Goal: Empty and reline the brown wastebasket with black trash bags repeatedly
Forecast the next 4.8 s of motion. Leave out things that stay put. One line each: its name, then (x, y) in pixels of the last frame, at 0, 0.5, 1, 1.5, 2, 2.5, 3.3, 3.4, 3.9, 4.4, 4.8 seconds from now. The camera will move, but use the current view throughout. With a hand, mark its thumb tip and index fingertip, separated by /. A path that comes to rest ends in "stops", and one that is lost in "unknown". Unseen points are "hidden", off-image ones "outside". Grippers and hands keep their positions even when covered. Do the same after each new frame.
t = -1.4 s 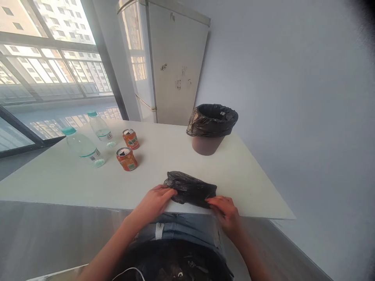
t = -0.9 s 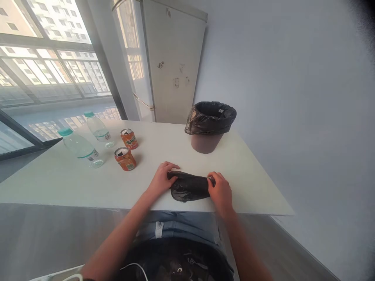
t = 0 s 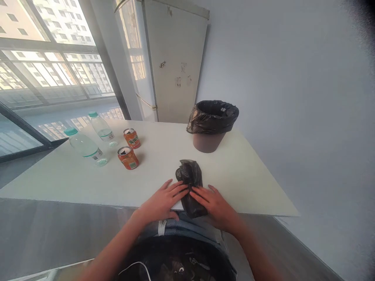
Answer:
folded black trash bag: (191, 186) (191, 184) (194, 178) (191, 177) (193, 173) (193, 173) (193, 172) (192, 172) (182, 169) (201, 173) (238, 178)
left hand: (182, 220)/(191, 192) (180, 181)/(181, 182) (186, 183)/(185, 189) (185, 176)/(189, 177) (189, 191)/(188, 181) (190, 173)/(193, 173) (192, 174)/(194, 173) (190, 173)/(192, 174) (178, 167)/(182, 165) (175, 170)/(180, 169) (179, 173)/(184, 173)
right hand: (204, 211)/(191, 195) (196, 185)/(198, 178) (194, 191)/(191, 184) (197, 175)/(192, 177) (190, 190)/(189, 180) (200, 174)/(196, 170) (197, 170)/(195, 172) (196, 171)/(190, 168) (188, 173)/(177, 166) (201, 181)/(197, 169) (237, 188)/(236, 174)

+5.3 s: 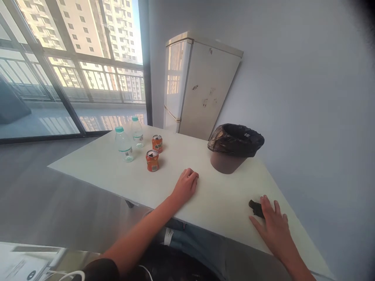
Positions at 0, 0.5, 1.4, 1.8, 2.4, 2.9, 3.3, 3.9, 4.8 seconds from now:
folded black trash bag: (256, 208) (257, 208) (267, 207) stops
brown wastebasket: (230, 156) (230, 156) (228, 156) (218, 163) (210, 160) stops
black bin liner bag: (236, 140) (236, 140) (234, 139) (227, 142) (218, 143) stops
orange soda can: (153, 161) (153, 161) (152, 161) (153, 161) (153, 162) (151, 159) (150, 155) (223, 134) hidden
orange soda can: (158, 144) (158, 144) (158, 144) (158, 144) (158, 144) (158, 144) (158, 144) (158, 144) (166, 127)
left hand: (195, 179)/(199, 180) (131, 156)/(134, 154) (156, 169)/(145, 152) (154, 168)/(149, 154) (155, 168)/(150, 161) (155, 166)/(149, 162) (156, 162)/(147, 157) (229, 139)/(223, 130) (169, 127)/(163, 116)
right hand: (253, 215)/(262, 197) (256, 215)/(263, 197) (235, 146)/(241, 140) (225, 151)/(225, 150) (241, 157)/(239, 157) (223, 161)/(222, 164) stops

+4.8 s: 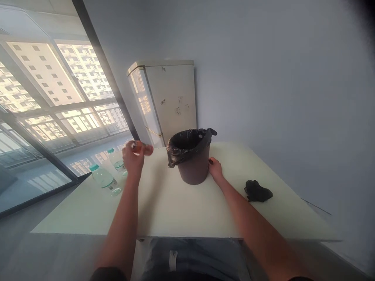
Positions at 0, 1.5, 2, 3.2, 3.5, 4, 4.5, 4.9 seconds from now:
black bin liner bag: (189, 146) (189, 146) (189, 146) (189, 146) (189, 146) (189, 146) (183, 133) (179, 129)
clear bottle with teal cap: (105, 179) (129, 128) (204, 141) (204, 141) (204, 141) (204, 141) hidden hidden
clear bottle with teal cap: (117, 161) (117, 161) (117, 161) (161, 121) (180, 134) (190, 141) hidden hidden
left hand: (143, 148)/(134, 141) (135, 125)/(105, 113) (159, 132)/(161, 136) (158, 117)/(153, 115) (186, 136)/(177, 133) (178, 172)/(168, 156) (147, 120)/(149, 123) (147, 115)/(145, 118)
right hand: (208, 161)/(207, 163) (207, 162)/(206, 164) (207, 162)/(206, 165) (207, 162)/(207, 165) (207, 162)/(207, 165) (215, 144)/(220, 139) (214, 115)/(216, 118) (215, 108)/(214, 107)

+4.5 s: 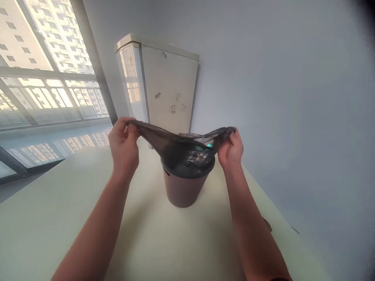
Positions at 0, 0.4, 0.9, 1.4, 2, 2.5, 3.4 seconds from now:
black bin liner bag: (187, 152) (182, 144) (185, 150) (189, 161) stops
left hand: (135, 124)/(138, 127) (135, 114)/(132, 118) (142, 114)/(144, 139) (187, 143)/(193, 141) (190, 144)/(192, 145) (193, 144)/(185, 142) (187, 136)/(177, 151)
right hand: (228, 131)/(228, 134) (230, 122)/(229, 121) (235, 126)/(235, 132) (202, 141)/(200, 145) (188, 152)/(190, 137) (193, 136)/(194, 140) (187, 151)/(189, 150)

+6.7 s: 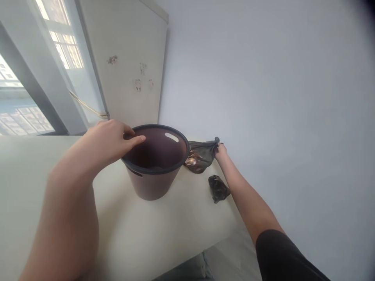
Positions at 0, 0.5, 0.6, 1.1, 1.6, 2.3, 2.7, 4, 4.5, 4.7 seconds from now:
folded black trash bag: (219, 188) (219, 188) (219, 188) (224, 185) (205, 205) (200, 209) (197, 207) (188, 208) stops
brown wastebasket: (154, 163) (153, 162) (152, 162) (145, 159) stops
left hand: (147, 137)/(135, 142) (147, 136)/(135, 140) (145, 138)/(135, 139) (219, 180)/(218, 173) (193, 201)/(191, 200) (193, 209)/(191, 209) (186, 196)/(190, 197) (186, 198)/(177, 205) (186, 202)/(181, 205) (185, 208)/(181, 209)

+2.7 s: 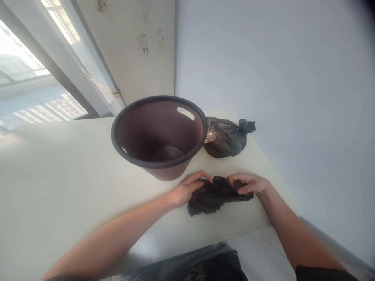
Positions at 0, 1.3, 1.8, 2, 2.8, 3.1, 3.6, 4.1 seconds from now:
folded black trash bag: (218, 193) (208, 192) (211, 189) (211, 190) (212, 191) (212, 191) (212, 190) (213, 193)
left hand: (206, 183)/(211, 184) (206, 185)/(195, 190) (206, 189)/(199, 191) (204, 196)/(200, 196) (200, 202)/(194, 201) (202, 201)/(193, 200) (205, 198)/(196, 197) (208, 198)/(198, 193)
right hand: (239, 193)/(238, 190) (237, 185)/(225, 179) (232, 179)/(219, 169) (233, 180)/(221, 172) (235, 184)/(219, 175) (235, 186)/(219, 174) (234, 184)/(220, 174) (237, 186)/(224, 177)

